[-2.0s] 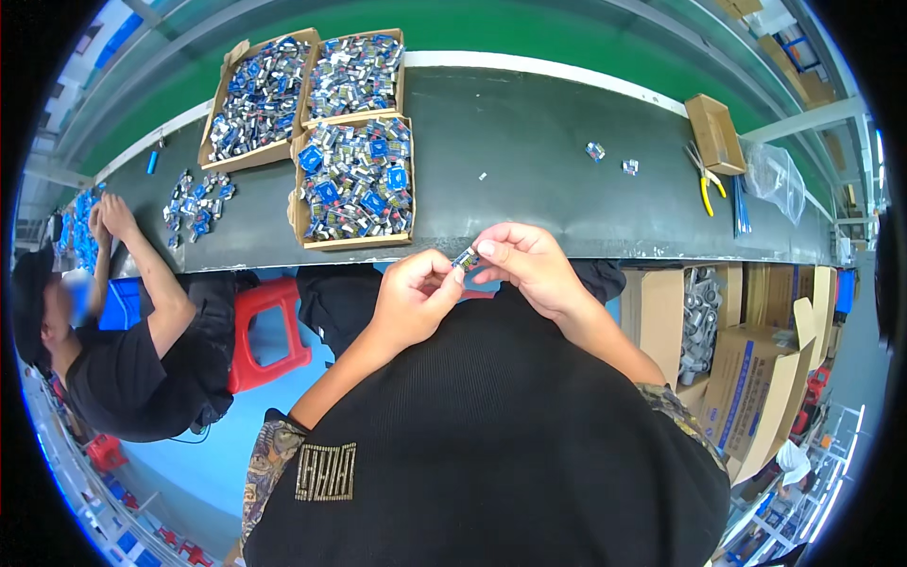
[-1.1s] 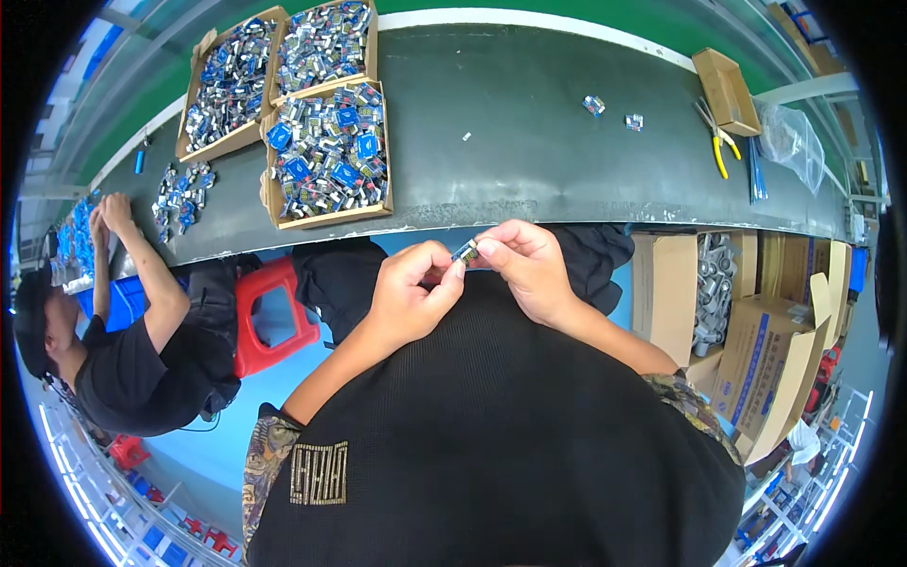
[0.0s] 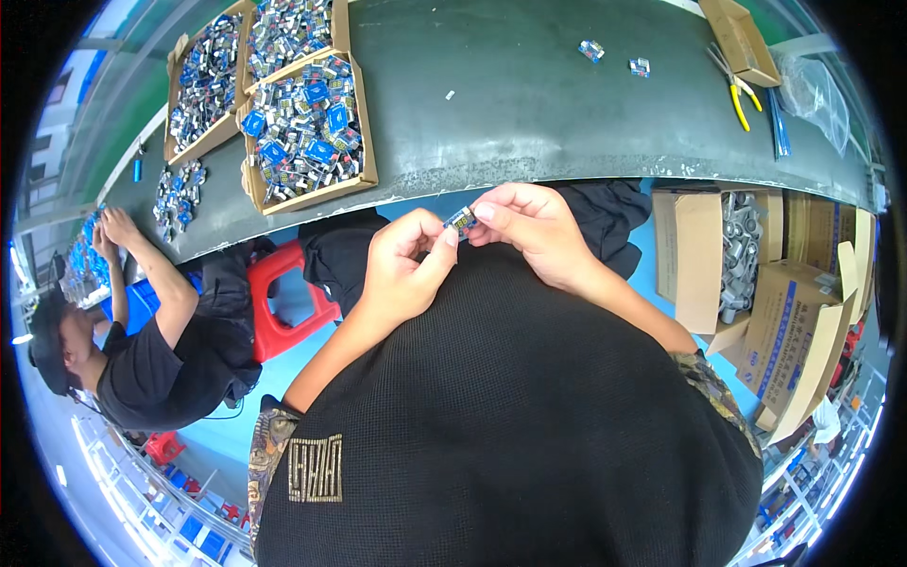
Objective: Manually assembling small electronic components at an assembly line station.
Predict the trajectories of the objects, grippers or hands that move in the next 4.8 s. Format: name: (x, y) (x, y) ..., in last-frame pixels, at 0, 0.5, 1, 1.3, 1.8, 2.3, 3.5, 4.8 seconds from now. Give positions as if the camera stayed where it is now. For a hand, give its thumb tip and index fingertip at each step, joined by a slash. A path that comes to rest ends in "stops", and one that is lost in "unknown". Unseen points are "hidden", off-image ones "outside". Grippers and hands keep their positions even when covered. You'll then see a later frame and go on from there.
small blue and silver circuit module: (461, 220) (460, 223) (479, 241) (472, 223) (476, 225) (474, 213) stops
left hand: (456, 236)/(447, 246) (455, 237)/(445, 245) (471, 258)/(475, 266) (468, 238)/(474, 250) (478, 237)/(469, 260) (472, 227)/(469, 247) (467, 223)/(477, 236) (469, 221)/(476, 235)
right hand: (485, 208)/(472, 211) (481, 212)/(470, 211) (489, 217)/(482, 226) (494, 242)/(494, 252) (489, 243)/(490, 262) (486, 227)/(487, 246) (484, 220)/(484, 241) (484, 220)/(492, 239)

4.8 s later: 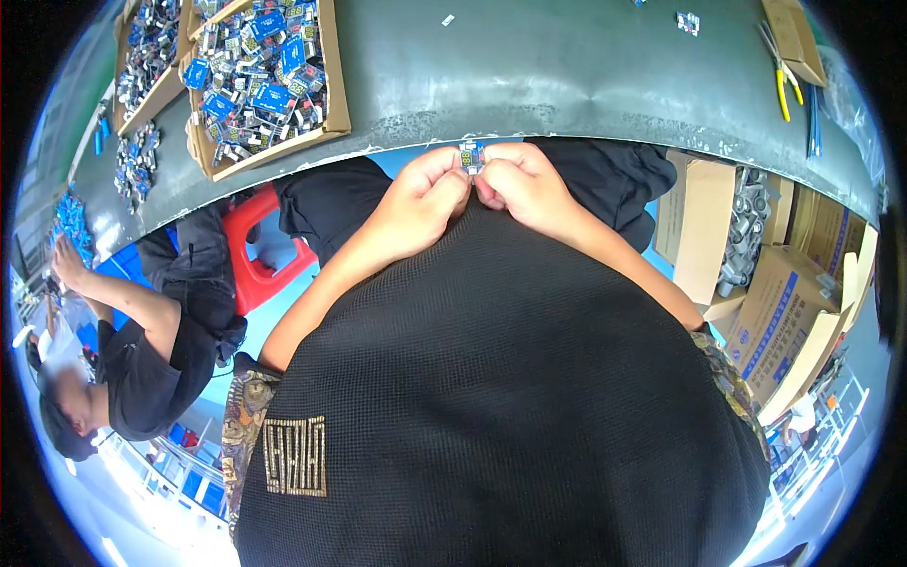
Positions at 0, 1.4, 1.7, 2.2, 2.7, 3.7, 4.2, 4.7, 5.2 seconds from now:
small blue and silver circuit module: outside outside outside outside outside (456, 118) (440, 135) (408, 117) (415, 128)
tiny silver metal piece: (448, 20) (448, 20) (448, 20) (448, 20) (448, 20) (448, 20) (448, 20) (424, 62) hidden
left hand: (466, 173)/(474, 189) outside outside (203, 104)/(200, 90) (204, 57)/(192, 52) (445, 127)/(457, 141) (426, 144)/(438, 163) (397, 131)/(407, 143) (412, 148)/(413, 160)
right hand: (483, 172)/(493, 195) outside outside (660, 2)/outside (644, 15)/(649, 3) (484, 116)/(470, 97) (456, 32)/(482, 22) (437, 53)/(439, 51) (443, 100)/(435, 106)

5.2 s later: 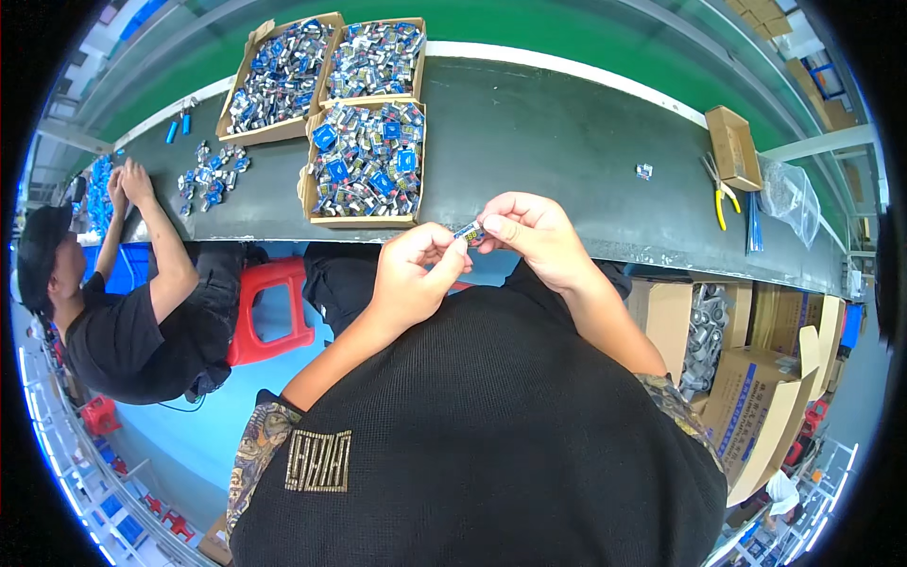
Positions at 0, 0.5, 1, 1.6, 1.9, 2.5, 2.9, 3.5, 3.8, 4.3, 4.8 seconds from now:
small blue and silver circuit module: (469, 232) (468, 230) (464, 232) (484, 271) (493, 275) (487, 269) (486, 265) (487, 264) (488, 263) (488, 261) (497, 227)
left hand: (462, 245)/(460, 254) (464, 246)/(462, 252) (458, 244)/(461, 245) (483, 287)/(482, 303) (488, 287)/(480, 306) (483, 283)/(474, 299) (479, 280)/(473, 295) (478, 274)/(476, 291) (479, 275)/(477, 289) (479, 274)/(477, 286) (435, 295)/(433, 298)
right hand: (491, 218)/(483, 221) (489, 224)/(482, 227) (485, 230)/(479, 230) (519, 259)/(505, 272) (496, 293)/(493, 309) (496, 282)/(491, 295) (494, 280)/(491, 293) (493, 274)/(490, 291) (493, 274)/(491, 290) (491, 275)/(489, 287) (505, 241)/(507, 261)

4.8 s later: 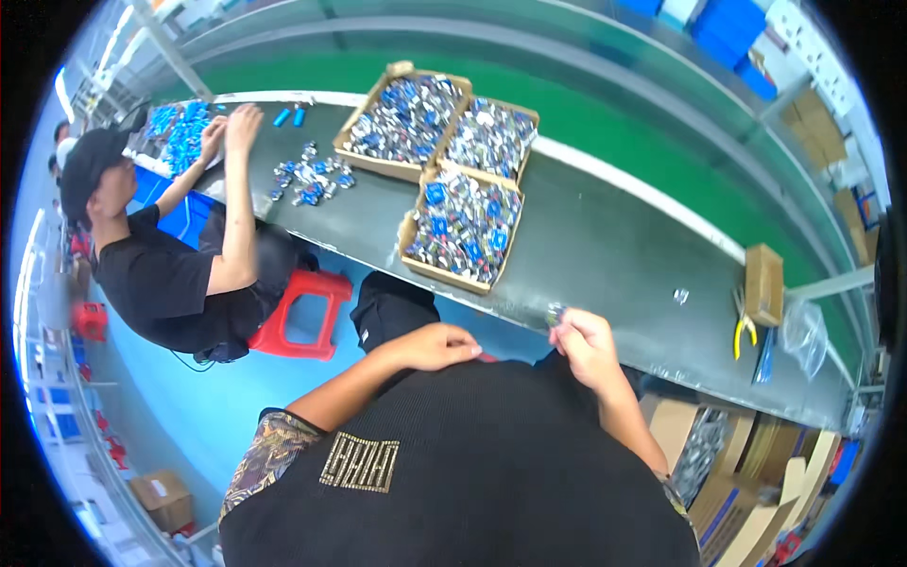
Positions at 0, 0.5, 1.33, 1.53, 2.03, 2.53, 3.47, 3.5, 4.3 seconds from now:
small blue and silver circuit module: (680, 296) (680, 296) (680, 296) (680, 296) (680, 296) (680, 294) (515, 312) (512, 310) (531, 319)
left hand: (479, 354)/(475, 357) (457, 359)/(454, 360) (334, 307)/(334, 317) (334, 309)/(327, 319) (614, 334)/(597, 325) (676, 300)/(680, 289) (510, 319)/(515, 299) (506, 318)/(511, 299) (537, 338)/(535, 315)
right hand: (558, 327)/(554, 343) (631, 242)/(632, 241) (798, 318)/(799, 313) (799, 324)/(798, 325) (788, 333)/(790, 327) (790, 335)/(791, 335) (577, 317)/(566, 300) (573, 315)/(562, 298) (562, 315)/(559, 310)

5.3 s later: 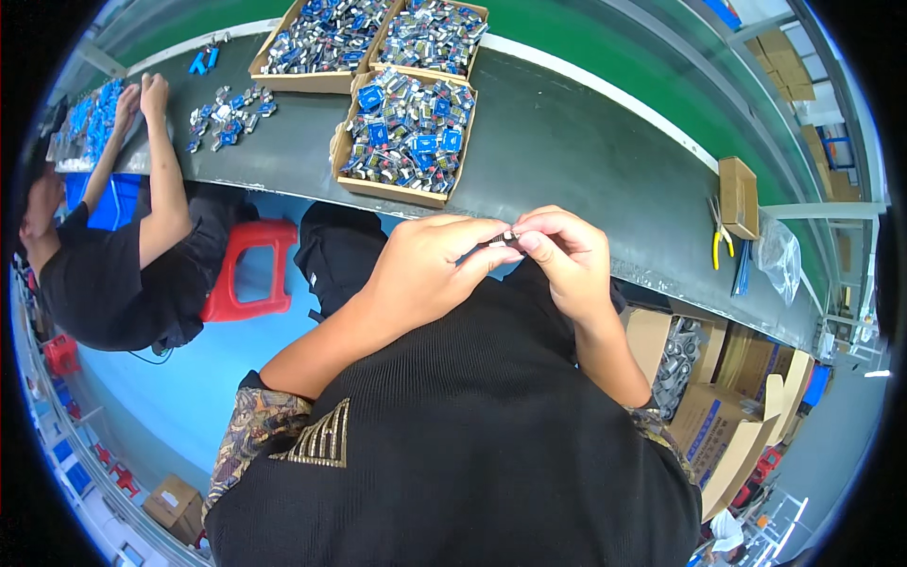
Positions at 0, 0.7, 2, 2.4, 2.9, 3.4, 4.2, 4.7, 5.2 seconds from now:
small blue and silver circuit module: (507, 238) (515, 237) (491, 243) (485, 257) (487, 254) (484, 256) (486, 260) (517, 269) hidden
left hand: (508, 253)/(506, 228) (517, 252)/(514, 230) (497, 250)/(495, 249) (496, 270)/(490, 266) (481, 270)/(483, 283) (479, 266)/(478, 281) (482, 268)/(484, 280) (461, 282)/(461, 284) (275, 280)/(282, 261)
right hand: (522, 240)/(517, 233) (532, 237)/(527, 231) (496, 272)/(488, 282) (496, 276)/(491, 289) (501, 269)/(493, 285) (498, 271)/(493, 287) (493, 275)/(490, 287) (528, 280)/(524, 299) (509, 92)/(515, 120)

